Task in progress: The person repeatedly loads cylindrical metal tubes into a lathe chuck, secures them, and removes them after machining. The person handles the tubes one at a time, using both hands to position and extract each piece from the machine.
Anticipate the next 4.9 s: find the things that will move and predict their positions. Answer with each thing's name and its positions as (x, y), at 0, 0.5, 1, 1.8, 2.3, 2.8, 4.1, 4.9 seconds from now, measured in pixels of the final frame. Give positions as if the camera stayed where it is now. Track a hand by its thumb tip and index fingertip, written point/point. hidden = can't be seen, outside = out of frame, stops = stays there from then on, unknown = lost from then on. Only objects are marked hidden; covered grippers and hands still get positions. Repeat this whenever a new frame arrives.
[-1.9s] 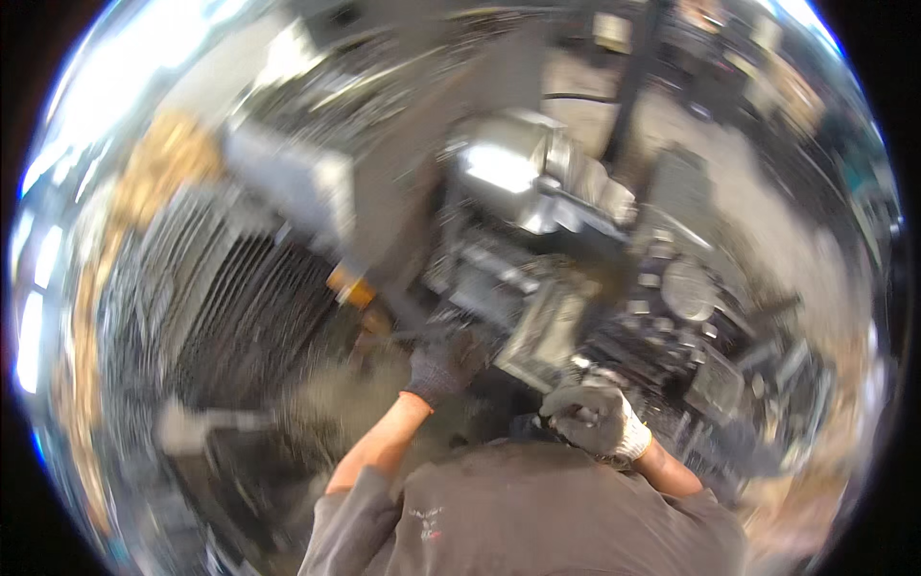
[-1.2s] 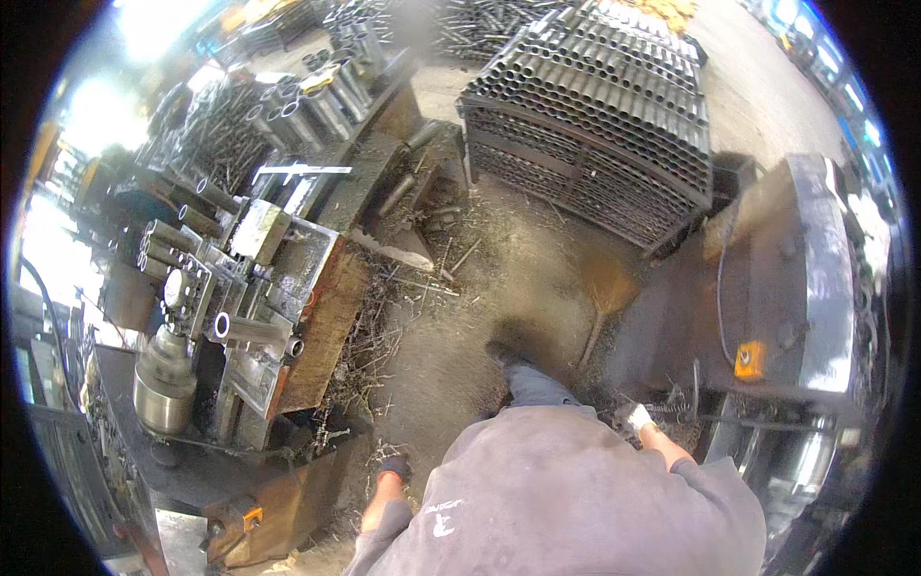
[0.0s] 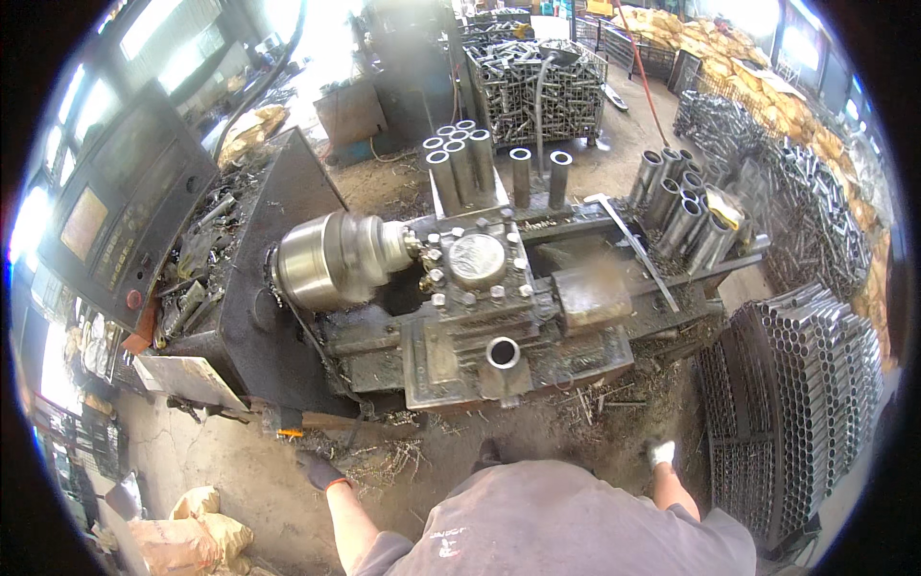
steel tube: (409, 245) (409, 245) (409, 245) (409, 245) (431, 243) (534, 215) hidden (452, 223)
steel tube: (502, 363) (502, 363) (502, 363) (502, 363) (502, 363) (502, 363) (450, 245) (416, 239)
left hand: (303, 445)/(306, 445) (285, 445)/(294, 445) (412, 492)/(419, 497) (409, 470)/(408, 467) (416, 295)/(399, 263) (403, 301)/(386, 275) (309, 446)/(322, 444) (283, 454)/(296, 454)
right hand: (648, 440)/(652, 441) (562, 265)/(559, 219) (420, 260)/(424, 253) (430, 247)/(436, 241) (476, 245)/(470, 244) (559, 208)/(559, 193) (480, 253)/(482, 239) (460, 247)/(453, 243)

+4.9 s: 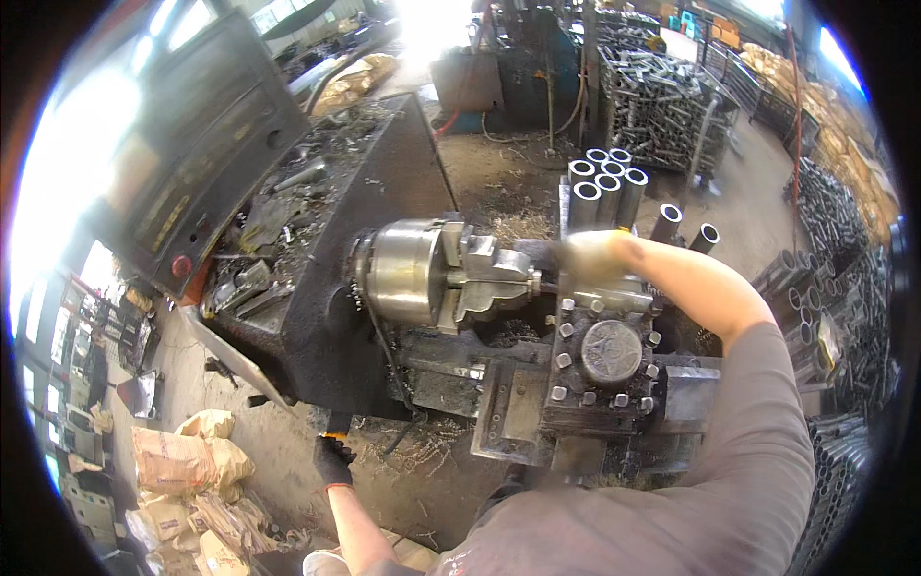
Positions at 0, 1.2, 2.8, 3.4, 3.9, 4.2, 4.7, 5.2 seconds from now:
steel tube: (576, 264) (640, 494) hidden hidden hidden hidden hidden hidden
left hand: (317, 435)/(331, 439) (433, 466)/(428, 466) outside outside outside outside outside unknown
right hand: (573, 289)/(566, 280) (612, 501)/(616, 483) outside unknown

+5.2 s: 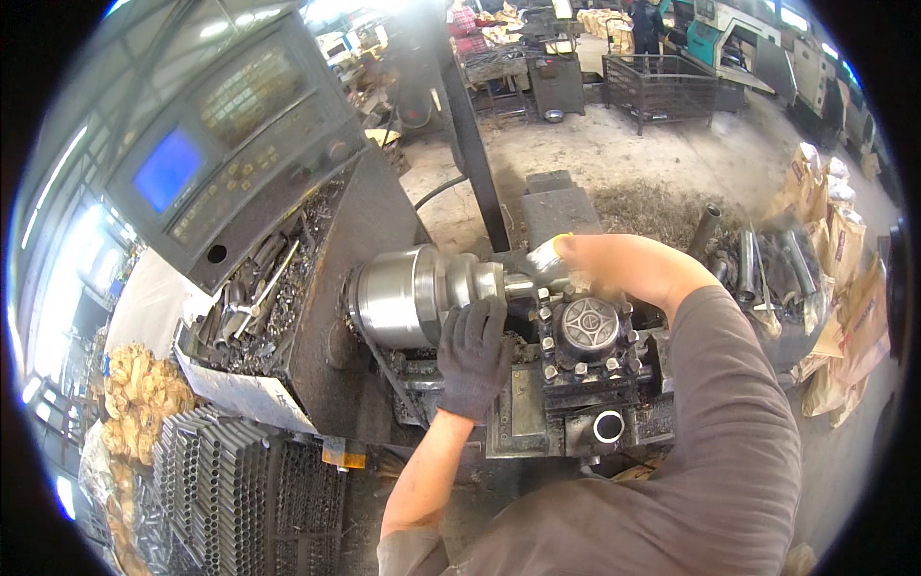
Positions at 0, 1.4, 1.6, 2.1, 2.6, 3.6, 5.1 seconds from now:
steel tube: (597, 431) (568, 386) (551, 254) (545, 285) (520, 287) (514, 285) hidden
left hand: (506, 343)/(495, 314) (466, 488)/(461, 486) (465, 506)/(463, 510) (402, 496)/(406, 496) (333, 476)/(351, 471) (328, 219)/(291, 188) outside
right hand: (550, 286)/(543, 282) (600, 383)/(591, 350) (603, 265)/(595, 243) (587, 289)/(585, 277) (536, 299)/(518, 277) (584, 429)/(576, 406) (455, 509)/(455, 507)

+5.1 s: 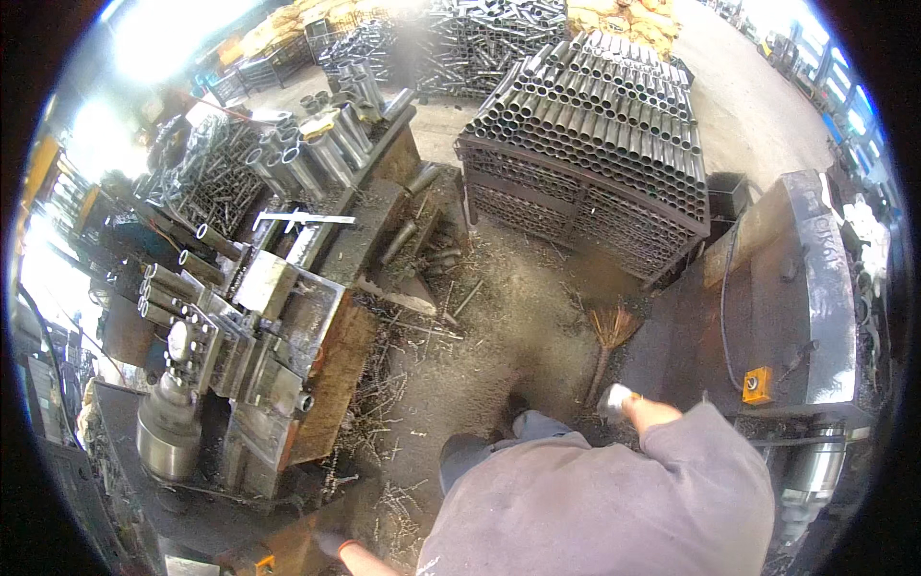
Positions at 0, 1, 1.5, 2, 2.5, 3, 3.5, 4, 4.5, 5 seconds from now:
steel tube: hidden hidden hidden hidden hidden (175, 375) (175, 375) (175, 375) (175, 375) (208, 353)
steel tube: hidden hidden (611, 104) (599, 108) (412, 316) (235, 478) (226, 427) stops
steel tube: hidden hidden (623, 107) (612, 112) (421, 308) (290, 389) (254, 374) stops
left hand: (344, 523)/(335, 522) (397, 424)/(395, 423) (438, 300)/(434, 303) (468, 277)/(461, 284) (402, 324)/(413, 319) (269, 456)/(253, 463) (267, 421)/(250, 422) (250, 438)/(246, 434) (215, 419)/(190, 408) (197, 365)/(176, 357)
right hand: (606, 412)/(603, 409) (563, 286)/(568, 287) (600, 116)/(620, 115) (607, 131)/(605, 135) (465, 329)/(453, 323) (327, 399)/(300, 396) (287, 387)/(268, 369) (188, 337)/(181, 333) (183, 351)/(179, 345) (220, 346)/(225, 350)

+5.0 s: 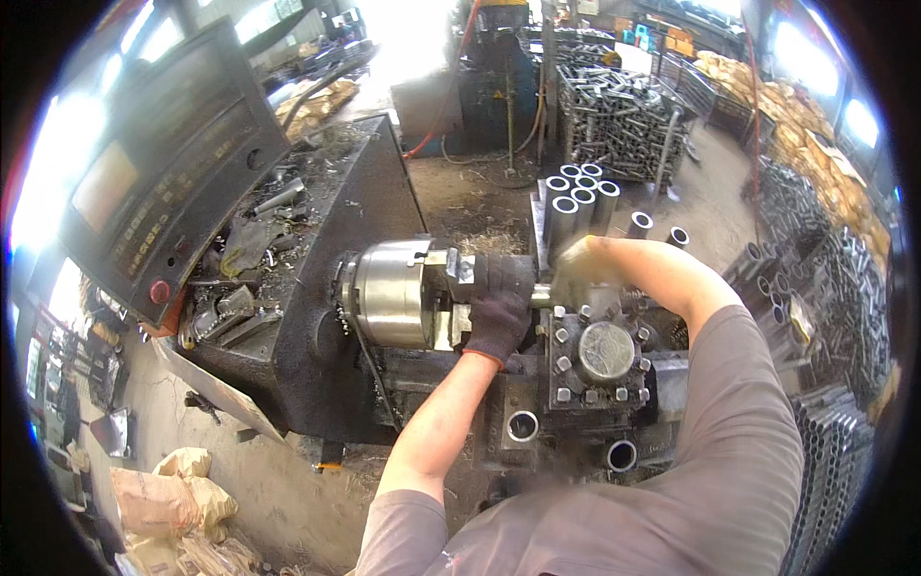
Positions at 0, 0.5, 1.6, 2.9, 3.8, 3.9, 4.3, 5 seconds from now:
steel tube: (543, 295) (587, 298) hidden (650, 251) (527, 531) (520, 538) outside hidden
steel tube: (521, 429) (521, 429) (551, 293) (525, 293) (525, 293) (525, 293) hidden hidden
left hand: (531, 298)/(527, 265) (517, 327)/(517, 294) (432, 427)/(428, 421) (231, 368)/(208, 353) (498, 535)/(483, 520) (475, 563)/(464, 558) outside outside
right hand: (555, 303)/(548, 306) (619, 311)/(608, 293) (597, 311)/(601, 295) (640, 270)/(651, 243) (517, 552)/(503, 528) (513, 558)/(499, 534) outside unknown

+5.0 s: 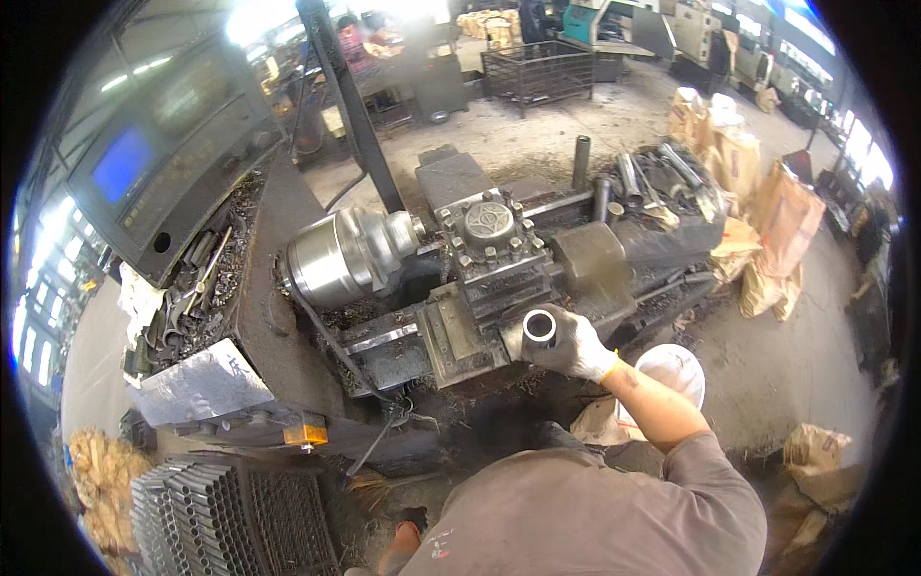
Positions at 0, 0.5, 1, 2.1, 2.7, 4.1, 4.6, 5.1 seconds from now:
steel tube: (426, 228) (426, 228) (426, 228) (426, 228) (420, 230) (642, 284) (591, 269) (588, 290)
steel tube: (538, 333) (529, 310) stops
small metal gauge: hidden hidden hidden hidden hidden (446, 200) (568, 259) (567, 277)
left hand: (423, 508)/(424, 510) (447, 440)/(443, 442) (452, 501)/(458, 503) (365, 448)/(361, 445) (434, 285)/(416, 257) (474, 195)/(471, 183) (575, 243)/(583, 230) (560, 266)/(567, 261)
right hand: (530, 352)/(534, 319) (525, 258)/(511, 240) (429, 233)/(419, 245) (438, 222)/(437, 219) (427, 244)/(430, 235) (635, 310)/(648, 284) (599, 307)/(585, 272) (596, 332)/(585, 300)

